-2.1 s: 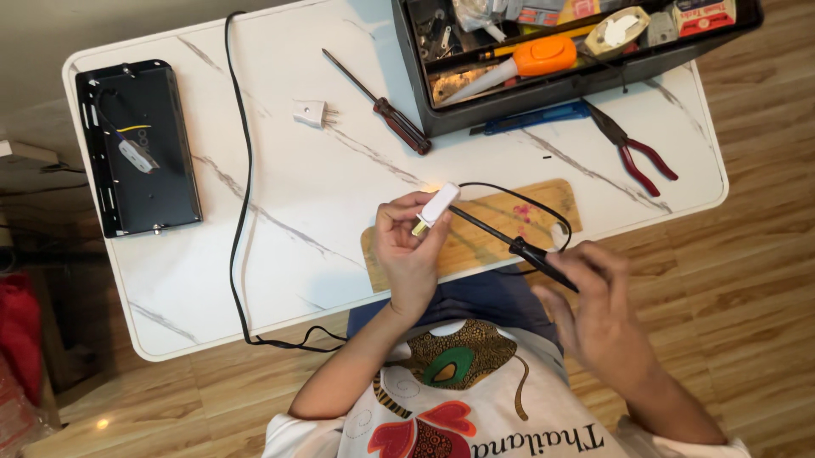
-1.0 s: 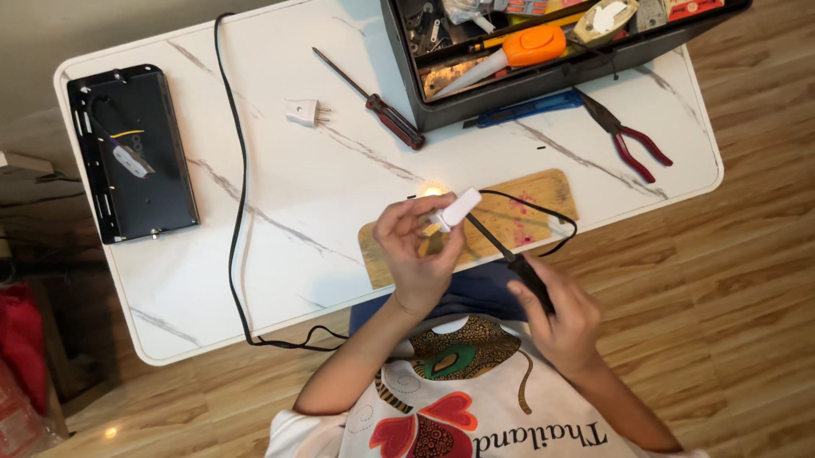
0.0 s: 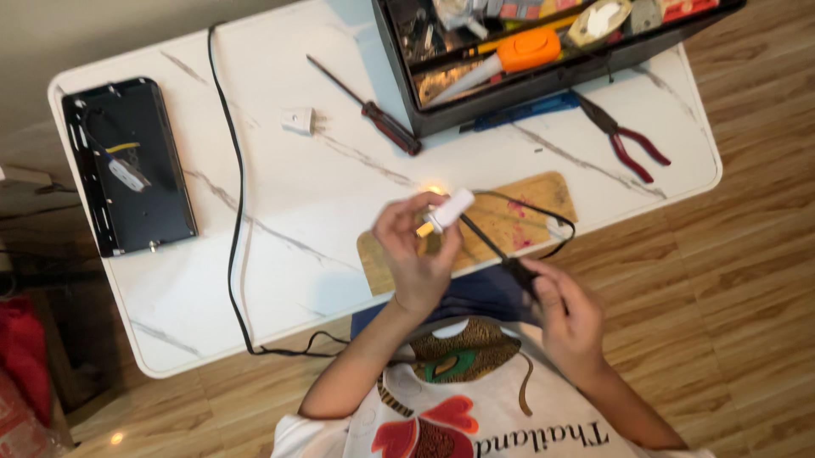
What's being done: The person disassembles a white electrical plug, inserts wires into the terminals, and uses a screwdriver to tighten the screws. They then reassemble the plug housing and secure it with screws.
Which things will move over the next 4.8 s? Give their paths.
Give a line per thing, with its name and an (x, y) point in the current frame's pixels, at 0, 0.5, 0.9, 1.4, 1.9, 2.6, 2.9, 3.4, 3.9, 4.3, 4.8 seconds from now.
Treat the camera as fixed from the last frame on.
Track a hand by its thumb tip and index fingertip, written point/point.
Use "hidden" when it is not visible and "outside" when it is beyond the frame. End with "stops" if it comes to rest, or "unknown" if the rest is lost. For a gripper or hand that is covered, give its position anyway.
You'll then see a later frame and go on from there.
black-handled screwdriver: (509, 263) (509, 265) (546, 257) (778, 139) (674, 168) (576, 196) (560, 207) (552, 206) (548, 196) (547, 191) (542, 181)
white plug with short black cord: (450, 210) (460, 213) (469, 292) hidden hidden (437, 122) (462, 136) (456, 140) (454, 144) (456, 146) (450, 149)
left hand: (456, 224)/(410, 202) (465, 230)/(421, 203) (477, 303)/(404, 286) (353, 294)/(106, 267) unknown
right hand: (538, 278)/(529, 264) (523, 280)/(512, 258) (514, 276)/(527, 248) (659, 197)/(667, 189) outside (583, 215)/(599, 186) (580, 224)/(589, 198) (565, 227)/(582, 202) (571, 235)/(595, 189) (584, 224)/(607, 189) (590, 220)/(605, 185)

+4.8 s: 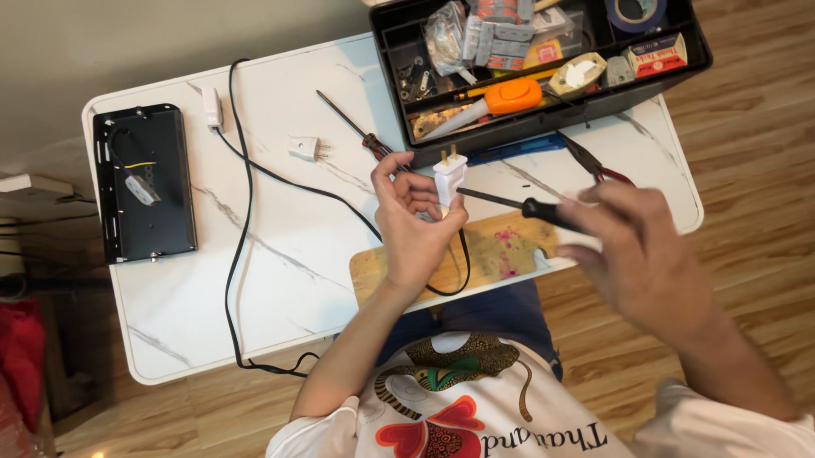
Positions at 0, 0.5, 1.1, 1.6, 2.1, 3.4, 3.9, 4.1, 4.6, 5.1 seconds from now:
black-handled screwdriver: (528, 207) (519, 211) (513, 206) (522, 201) (534, 208) (476, 192) (487, 193) stops
white plug with short black cord: (450, 178) (444, 171) (430, 161) (436, 158) (447, 162) hidden hidden hidden hidden hidden
left hand: (461, 198)/(411, 154) (454, 194)/(401, 151) (440, 180)/(383, 148) (447, 183)/(392, 148) (454, 184)/(404, 162) unknown
right hand: (573, 244)/(582, 212) (576, 259)/(551, 233) (561, 230)/(537, 212) (561, 222)/(535, 195) (553, 235)/(542, 193) (450, 206)/(445, 157) (334, 139)/(332, 145) (515, 36)/(494, 7) unknown

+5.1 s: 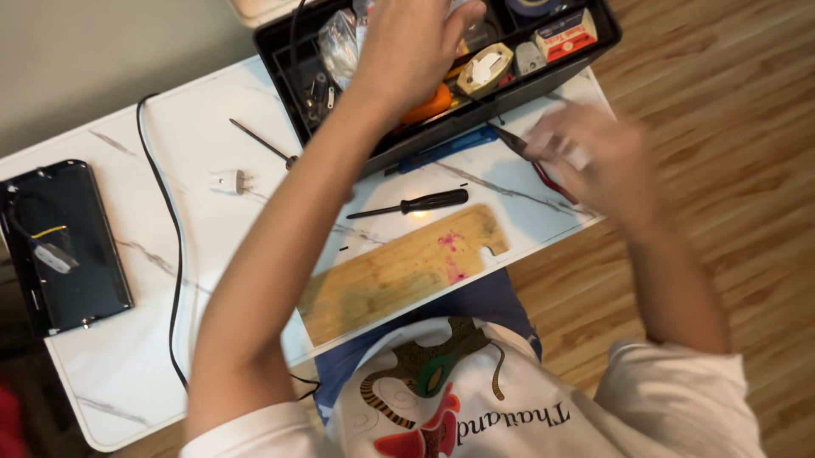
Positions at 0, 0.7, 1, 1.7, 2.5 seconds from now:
black-handled screwdriver: (409, 206) (463, 142) (477, 160) (425, 169) (457, 174)
wooden board: (405, 271) (405, 271) (405, 271) (405, 271) (393, 249)
right hand: (547, 143)/(542, 131) (462, 160)/(459, 142) (470, 175)/(474, 161) (414, 185)/(411, 163) (477, 153)/(472, 137)

